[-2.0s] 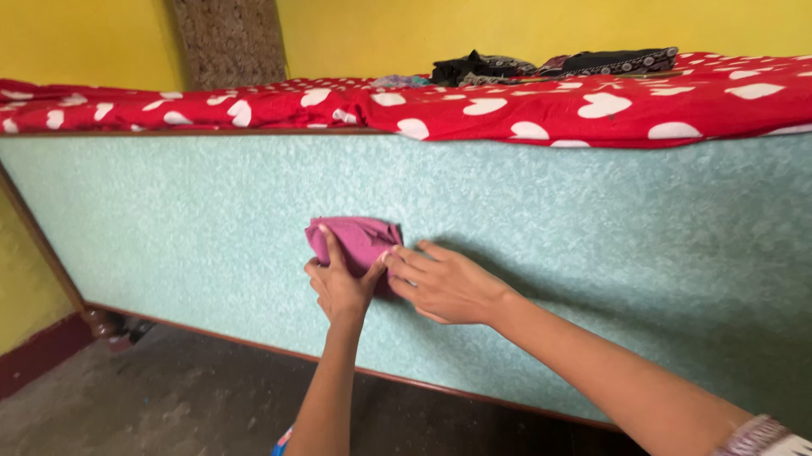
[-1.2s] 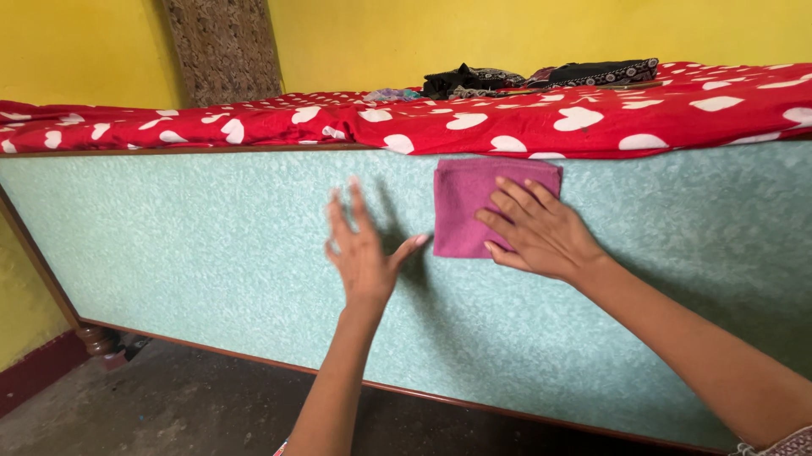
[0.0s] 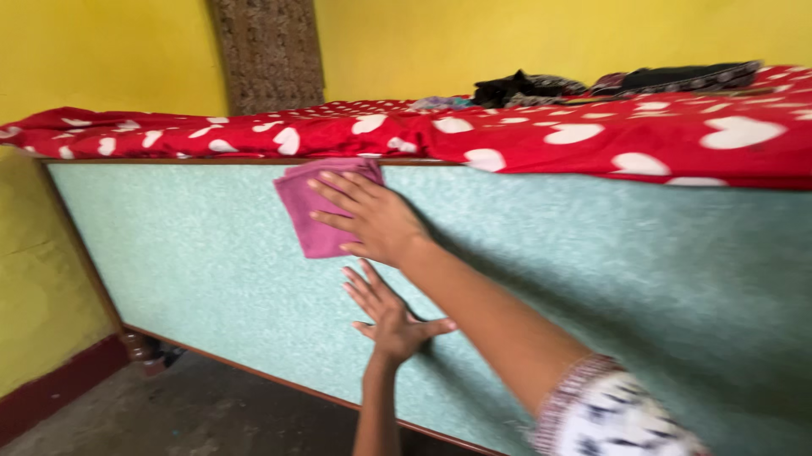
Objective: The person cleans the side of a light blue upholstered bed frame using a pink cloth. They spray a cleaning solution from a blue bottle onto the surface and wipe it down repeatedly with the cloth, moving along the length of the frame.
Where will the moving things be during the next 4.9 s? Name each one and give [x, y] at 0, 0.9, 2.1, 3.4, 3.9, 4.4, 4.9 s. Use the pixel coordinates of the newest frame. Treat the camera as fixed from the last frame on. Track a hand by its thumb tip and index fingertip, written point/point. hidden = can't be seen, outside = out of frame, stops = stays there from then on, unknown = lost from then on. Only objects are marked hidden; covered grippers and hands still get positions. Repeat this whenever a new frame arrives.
pink cloth: [329, 205] [413, 205] [611, 249] [365, 204] [659, 276] [542, 278] [533, 289]
left hand: [454, 325]/[358, 266] [457, 338]/[364, 270] [458, 340]/[369, 274] [447, 330]/[361, 278] [459, 338]/[375, 286] outside/[488, 367] outside/[646, 416]
right hand: [341, 251]/[310, 211] [410, 251]/[383, 210] [593, 299]/[568, 251] [351, 255]/[324, 217] [621, 343]/[580, 287] [528, 354]/[485, 296] [544, 375]/[497, 317]

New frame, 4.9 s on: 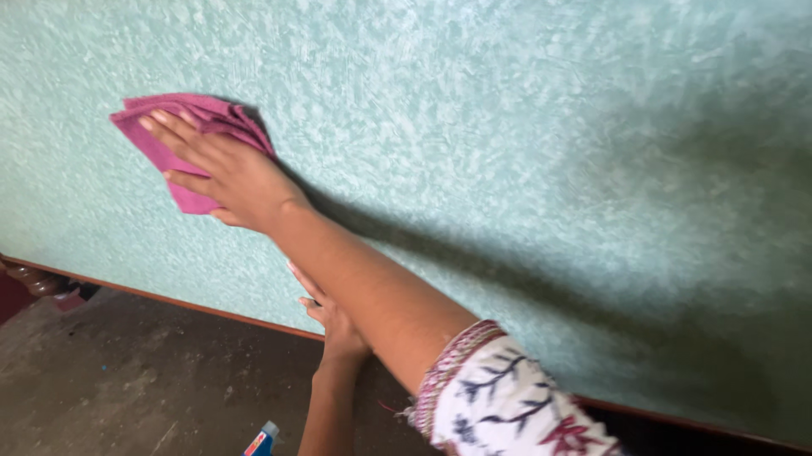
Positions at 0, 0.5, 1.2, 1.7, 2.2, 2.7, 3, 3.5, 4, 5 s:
pink cloth: [194, 149] [617, 220] [538, 239] [369, 243] [470, 244] [667, 303] [620, 312] [551, 312] [543, 298] [545, 311]
left hand: [395, 303]/[340, 255] [499, 305]/[411, 243] [537, 343]/[444, 283] [480, 344]/[448, 306] [513, 340]/[436, 292] [447, 318]/[396, 286] [457, 316]/[412, 285] [481, 304]/[440, 279] [542, 295]/[522, 298] [558, 281]/[508, 284]
right hand: [211, 218]/[158, 172] [590, 281]/[558, 239] [536, 289]/[499, 258] [391, 277]/[351, 260] [493, 274]/[441, 266] [658, 343]/[622, 319] [611, 347]/[578, 325] [542, 351]/[515, 324] [543, 326]/[523, 299] [624, 329]/[604, 296]

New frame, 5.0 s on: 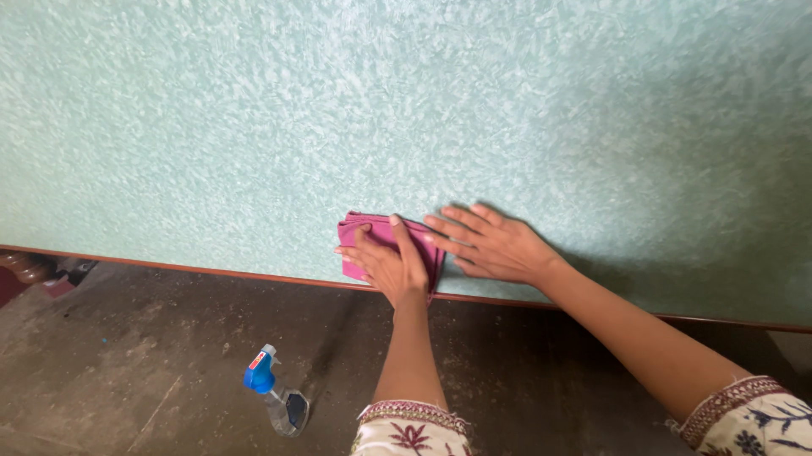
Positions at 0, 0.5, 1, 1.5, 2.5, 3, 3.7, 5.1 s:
pink cloth: [390, 251] [357, 238] [297, 234] [147, 241] [152, 219] [167, 219] [160, 165] [78, 305]
clear spray bottle with blue nozzle: [274, 394] [274, 394] [274, 394] [274, 394] [274, 394] [274, 394] [274, 394] [44, 356]
left hand: [394, 220]/[360, 227] [350, 222]/[317, 221] [318, 220]/[278, 213] [136, 223]/[108, 247] [89, 213]/[119, 207] [85, 202]/[85, 168] [131, 248]/[79, 187] [46, 336]/[47, 332]
right hand: [455, 261]/[427, 230] [442, 234]/[419, 198] [446, 232]/[422, 199] [330, 225]/[296, 193] [157, 270]/[124, 251] [153, 235]/[126, 219] [152, 191]/[108, 154] [81, 309]/[51, 308]

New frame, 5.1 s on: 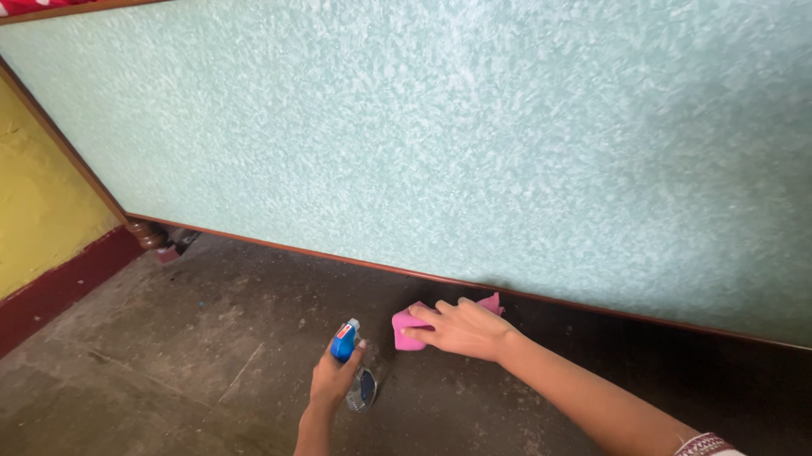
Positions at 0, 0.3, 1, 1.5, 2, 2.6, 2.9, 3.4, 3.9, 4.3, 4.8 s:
pink cloth: [438, 324] [429, 285] [453, 114] [578, 53] outside outside outside outside outside outside outside
clear spray bottle with blue nozzle: [354, 367] [343, 349] [306, 213] [345, 203] [460, 169] [552, 196] [579, 179] [605, 178] [654, 178] [645, 182] [634, 161]
left hand: [363, 347]/[347, 340] [350, 318]/[335, 314] [304, 119]/[303, 138] [384, 101]/[377, 126] [580, 33]/[553, 69] [765, 44]/[712, 92] [811, 6]/[765, 57] [802, 30]/[774, 68] outside outside outside
right hand: [443, 329]/[409, 325] [438, 290]/[407, 265] [440, 90]/[432, 61] [577, 18]/outside outside outside outside outside outside outside outside

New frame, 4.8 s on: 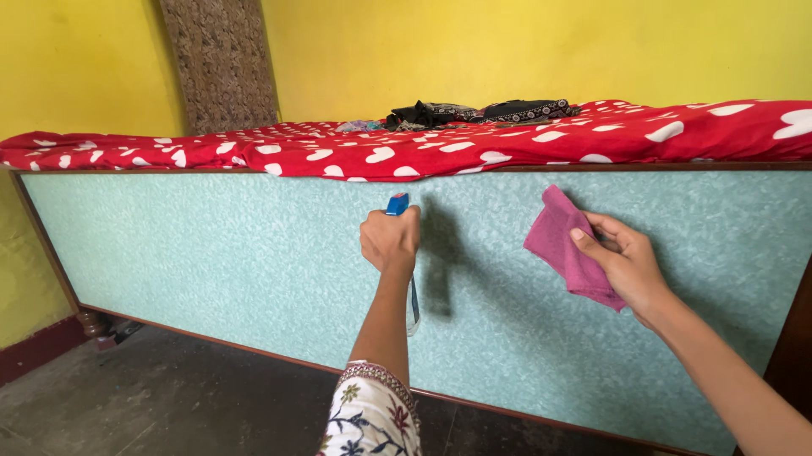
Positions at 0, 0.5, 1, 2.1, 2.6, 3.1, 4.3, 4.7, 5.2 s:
pink cloth: [571, 248] [592, 253] [648, 251] [785, 261] [767, 283] [776, 305] [567, 327] [550, 332] [569, 378]
clear spray bottle with blue nozzle: [410, 276] [461, 287] [520, 291] [713, 235] [694, 291] [662, 322] [405, 378] [361, 345] [442, 441]
left hand: [409, 214]/[398, 228] [470, 216]/[462, 232] [524, 214]/[516, 235] [736, 237]/[702, 250] [705, 284]/[689, 303] [671, 318]/[661, 335] [399, 311]/[396, 328] [365, 318]/[363, 340] [449, 380]/[434, 388]
right hand: [576, 233]/[570, 219] [596, 240]/[591, 223] [653, 235]/[646, 218] [787, 244]/[792, 221] [776, 274]/[786, 247] [763, 303]/[784, 274] [582, 347]/[579, 327] [564, 351]/[562, 332] [591, 399]/[579, 374]

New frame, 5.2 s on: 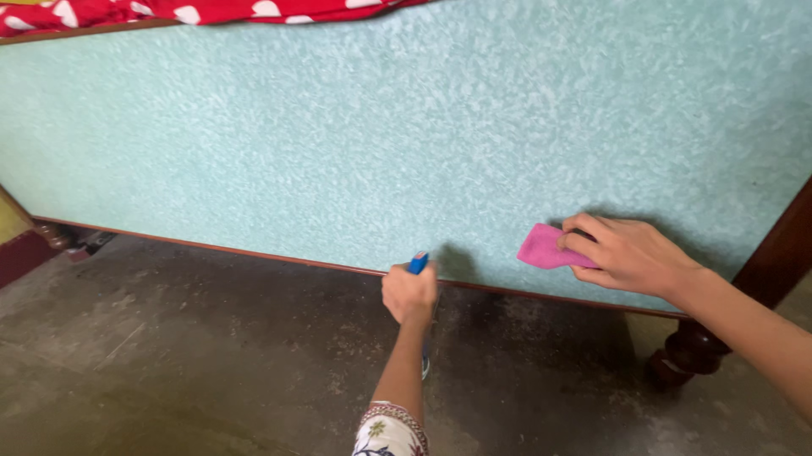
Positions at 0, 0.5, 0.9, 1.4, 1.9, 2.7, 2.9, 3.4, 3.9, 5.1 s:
pink cloth: [556, 248] [619, 265] [660, 273] [544, 280] [437, 296] [448, 296] [448, 275] [444, 261] [498, 230] [468, 124]
clear spray bottle with blue nozzle: [422, 317] [530, 289] [579, 329] [442, 327] [315, 366] [313, 402] stops
left hand: [430, 261]/[415, 270] [546, 276]/[527, 282] [602, 274]/[586, 273] [458, 280]/[446, 283] [327, 315]/[312, 318] [318, 337]/[299, 331] [322, 317]/[301, 309] [439, 238]/[427, 211] [482, 201]/[466, 196] [495, 147]/[480, 90]
right hand: [577, 267]/[566, 243] [642, 287]/[625, 256] [686, 300]/[669, 267] [565, 297]/[549, 269] [459, 312]/[445, 289] [464, 296]/[439, 300] [465, 282]/[441, 274] [449, 235]/[437, 229] [522, 217]/[536, 205] [511, 162]/[514, 107]

